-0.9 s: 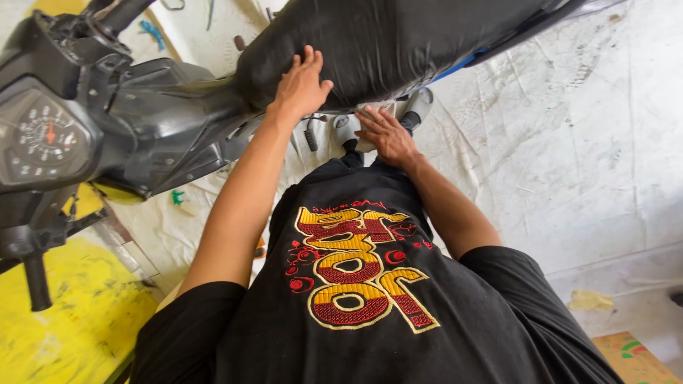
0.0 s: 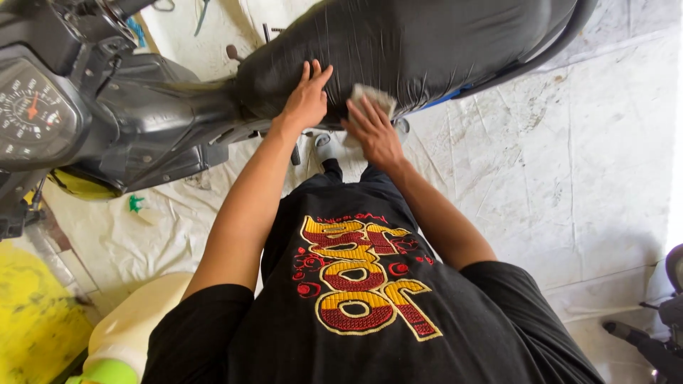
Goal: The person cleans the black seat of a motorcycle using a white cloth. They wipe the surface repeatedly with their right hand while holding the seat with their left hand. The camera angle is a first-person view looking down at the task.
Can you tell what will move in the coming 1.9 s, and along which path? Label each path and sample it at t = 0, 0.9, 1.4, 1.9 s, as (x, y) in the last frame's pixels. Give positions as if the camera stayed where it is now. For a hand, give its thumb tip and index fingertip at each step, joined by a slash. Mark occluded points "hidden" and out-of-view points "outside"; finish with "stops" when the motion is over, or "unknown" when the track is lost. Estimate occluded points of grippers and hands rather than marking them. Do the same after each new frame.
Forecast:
white cleaning cloth: (371, 106) (370, 88) outside (390, 33)
left hand: (323, 94)/(329, 65) (322, 100)/(316, 69) (324, 97)/(313, 76) (316, 100)/(310, 81)
right hand: (358, 135)/(342, 119) (358, 101)/(352, 80) outside (391, 31)/(382, 19)

